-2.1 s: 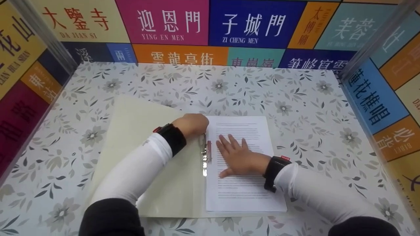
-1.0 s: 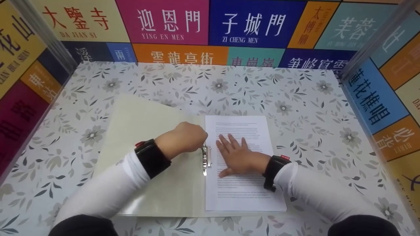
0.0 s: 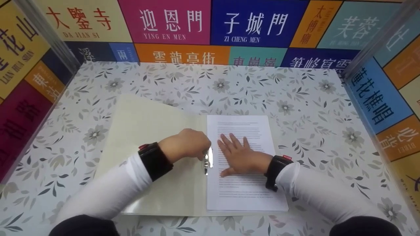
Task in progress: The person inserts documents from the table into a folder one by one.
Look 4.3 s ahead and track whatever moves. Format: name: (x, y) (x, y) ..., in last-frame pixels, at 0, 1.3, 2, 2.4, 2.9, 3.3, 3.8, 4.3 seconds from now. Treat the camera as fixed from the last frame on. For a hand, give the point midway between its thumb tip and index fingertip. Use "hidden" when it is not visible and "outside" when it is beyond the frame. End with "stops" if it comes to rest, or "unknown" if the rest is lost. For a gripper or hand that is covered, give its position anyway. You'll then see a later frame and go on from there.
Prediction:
left hand: (204, 153) (210, 150) (212, 152) (212, 153) (212, 152) (212, 152) (207, 144) (158, 124)

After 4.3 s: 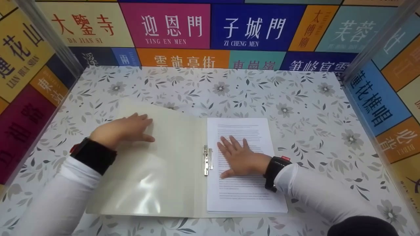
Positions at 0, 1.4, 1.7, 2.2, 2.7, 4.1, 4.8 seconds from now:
cream plastic folder: (189, 164) (186, 160) (188, 159) (195, 160) (209, 160) (240, 159) (239, 161)
left hand: (158, 127) (142, 110) (154, 104) (181, 97) (203, 98) (232, 151) (234, 158)

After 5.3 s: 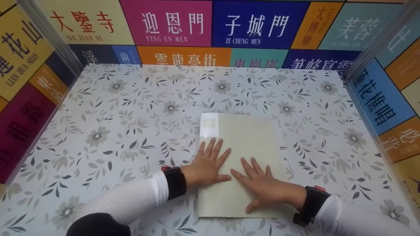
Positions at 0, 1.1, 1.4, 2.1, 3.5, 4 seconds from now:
cream plastic folder: (241, 161) (240, 160) (240, 160) (227, 129) (217, 95) (217, 94)
right hand: (243, 186) (244, 187) (247, 191) (246, 155) (237, 117) (239, 116)

